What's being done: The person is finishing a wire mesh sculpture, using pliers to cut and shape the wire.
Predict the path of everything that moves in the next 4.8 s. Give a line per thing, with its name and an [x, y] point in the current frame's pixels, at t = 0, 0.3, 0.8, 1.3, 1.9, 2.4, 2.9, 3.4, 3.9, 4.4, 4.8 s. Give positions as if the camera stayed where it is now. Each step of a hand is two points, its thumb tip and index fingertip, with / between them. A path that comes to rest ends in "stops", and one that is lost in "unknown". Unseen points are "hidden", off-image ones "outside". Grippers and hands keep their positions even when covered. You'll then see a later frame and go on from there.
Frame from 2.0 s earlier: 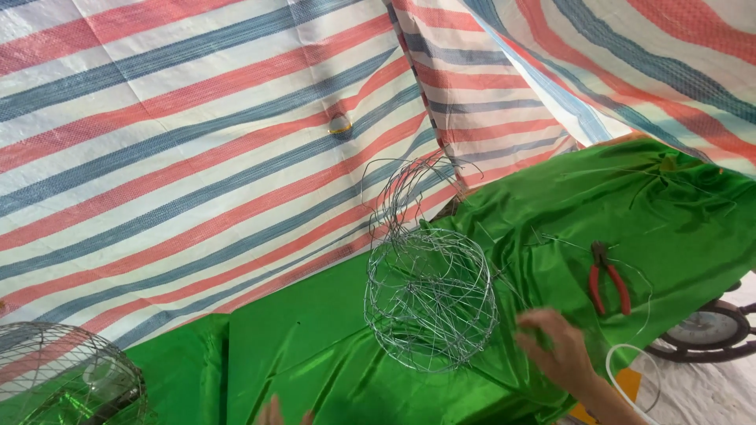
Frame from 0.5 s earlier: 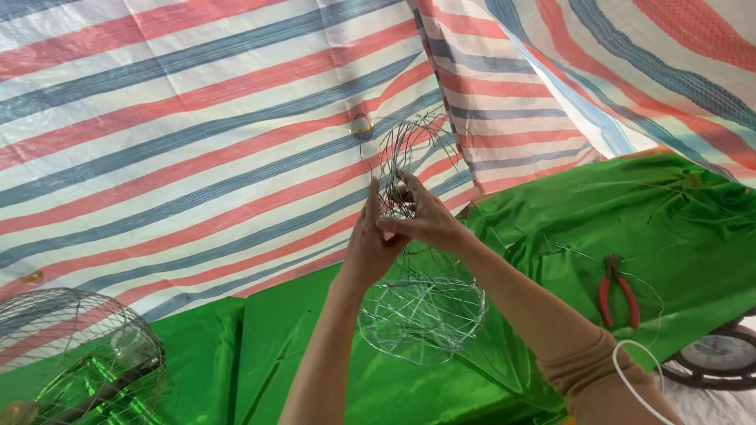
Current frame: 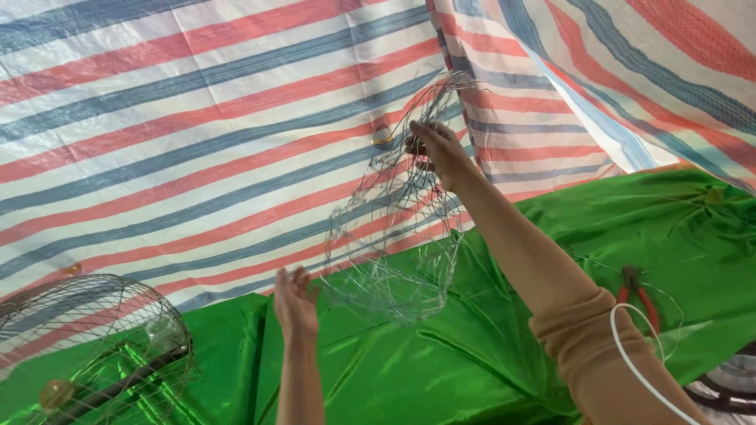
silver wire mesh sculpture: [396, 230] [389, 237] [389, 293] [375, 305] [384, 304] [380, 310] [383, 310] [383, 314] [375, 309] stops
left hand: [282, 271]/[285, 264] [346, 309]/[357, 296] [377, 349]/[382, 343] [307, 346]/[299, 334] [332, 353]/[331, 342] [345, 363]/[331, 345] [342, 350]/[342, 352] [343, 351]/[343, 352] [336, 342]/[337, 353] stops
right hand: [411, 123]/[412, 131] [402, 146]/[407, 152] [363, 237]/[379, 212] [399, 272]/[392, 228] [439, 291]/[431, 291] [427, 313]/[424, 301] [431, 307]/[428, 317] [443, 294]/[431, 312] [430, 308]/[432, 316] [431, 319]/[430, 320] [427, 310]/[430, 317]

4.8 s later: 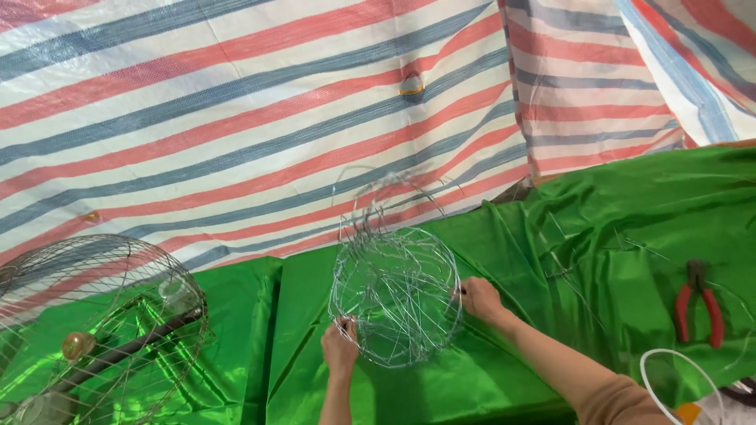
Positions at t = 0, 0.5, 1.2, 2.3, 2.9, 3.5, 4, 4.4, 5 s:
silver wire mesh sculpture: [395, 283] [399, 293] [411, 286] [417, 299] [480, 266] [474, 291] [458, 281] [398, 247] [409, 211]
left hand: [351, 319]/[352, 323] [352, 326]/[353, 329] [360, 322]/[364, 330] [323, 347]/[346, 332] [352, 317]/[361, 293] [380, 305]/[357, 268] [380, 314]/[384, 302] [328, 312]/[338, 319] [364, 266]/[371, 281]
right hand: [452, 290]/[454, 298] [457, 300]/[458, 307] [471, 301]/[470, 307] [485, 295]/[482, 306] [480, 332]/[478, 339] [492, 371]/[507, 382] [502, 336]/[523, 349] [638, 277]/[636, 274] [703, 299]/[708, 311]

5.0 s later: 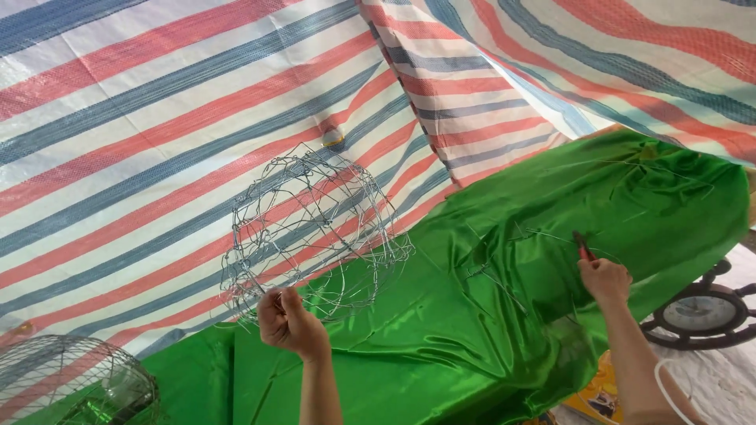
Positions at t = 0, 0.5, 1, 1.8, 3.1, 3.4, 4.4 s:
silver wire mesh sculpture: [313, 236] [314, 254] [299, 270] [330, 293] [320, 263] [267, 275] [73, 366]
red-handled pliers: [586, 254] [512, 256] [400, 352] [412, 350] [370, 327] [357, 356] [382, 386]
left hand: [283, 289]/[292, 301] [257, 316]/[270, 321] [259, 321]/[273, 332] [309, 324]/[297, 319] [300, 271]/[300, 278] [232, 312]/[242, 319] outside
right hand: [580, 259]/[590, 269] [509, 290]/[498, 262] [421, 385]/[392, 361] [425, 374]/[409, 368] [388, 361]/[381, 353] [380, 379]/[389, 366] [392, 405]/[397, 401]

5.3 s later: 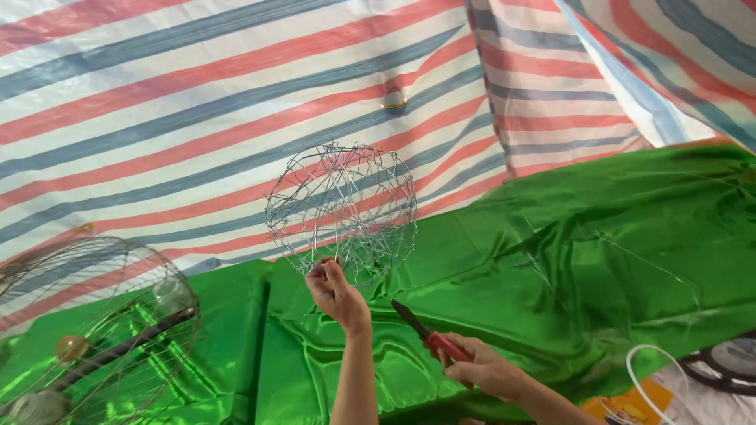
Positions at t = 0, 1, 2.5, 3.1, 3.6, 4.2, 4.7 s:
silver wire mesh sculpture: [343, 213] [349, 224] [351, 226] [357, 230] [366, 233] [360, 231] [354, 230]
red-handled pliers: [431, 338] [417, 324] [420, 317] [433, 324] [438, 328] [430, 318] [435, 304]
left hand: [328, 267]/[327, 266] [340, 284]/[343, 279] [368, 278]/[357, 287] [372, 284]/[365, 291] [380, 288]/[374, 293] [380, 285]/[374, 294] [374, 282]/[369, 292]
right hand: [444, 373]/[445, 368] [427, 358]/[425, 354] [415, 336]/[430, 297] [438, 334]/[422, 329] [433, 352]/[434, 326] [430, 337]/[444, 303] [446, 321]/[445, 285]

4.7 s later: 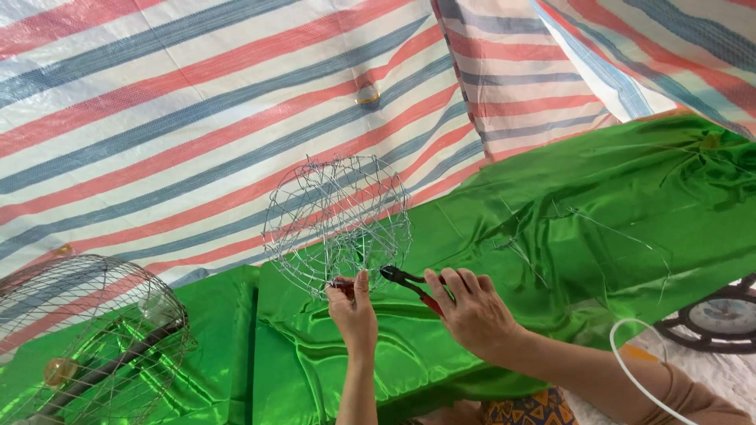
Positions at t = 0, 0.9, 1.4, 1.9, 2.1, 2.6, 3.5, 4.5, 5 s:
silver wire mesh sculpture: [338, 227] [362, 228] [361, 228] [364, 231] [370, 230] [364, 230] [357, 230] [361, 230] [362, 233]
red-handled pliers: [423, 292] [439, 307] [437, 302] [442, 310] [445, 312] [424, 320] [433, 334] [439, 313] [438, 303]
left hand: [362, 276]/[358, 286] [383, 278]/[378, 286] [383, 279]/[378, 288] [385, 282]/[378, 291] [388, 282]/[381, 290] [385, 282]/[380, 291] [377, 284]/[372, 290] [381, 286]/[376, 292] [384, 287]/[377, 295]
right hand: [435, 307]/[431, 272] [449, 335]/[437, 297] [454, 333]/[447, 289] [459, 338]/[440, 310] [458, 343]/[442, 314] [436, 339]/[419, 323] [439, 350]/[416, 335] [439, 333]/[442, 312] [446, 326]/[444, 281]

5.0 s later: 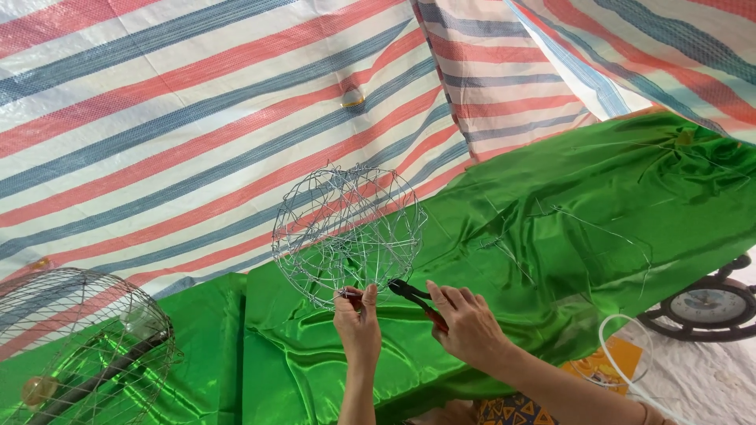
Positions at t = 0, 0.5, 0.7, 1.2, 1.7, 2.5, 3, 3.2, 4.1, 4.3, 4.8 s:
silver wire mesh sculpture: [348, 236] [354, 233] [352, 235] [346, 236] [353, 238] [361, 248] [325, 250] [315, 254] [294, 258] stops
red-handled pliers: [425, 303] [432, 306] [430, 302] [425, 300] [455, 329] [468, 340] [473, 310] [447, 319] [419, 299] [409, 292] [405, 288]
left hand: [372, 289]/[365, 298] [378, 286]/[371, 297] [377, 285]/[371, 297] [370, 284]/[366, 296] [382, 290]/[376, 298] [384, 312]/[377, 311] [333, 315]/[324, 316] [313, 319]/[302, 321] [288, 325]/[276, 327] stops
right hand: [434, 326]/[431, 281] [438, 328]/[430, 293] [440, 322]/[437, 279] [436, 317]/[433, 280] [462, 345]/[435, 322] [479, 355]/[454, 332] [474, 322]/[455, 296] [445, 330]/[432, 318] [423, 318]/[408, 311] [413, 311]/[396, 285] [408, 307]/[394, 275]

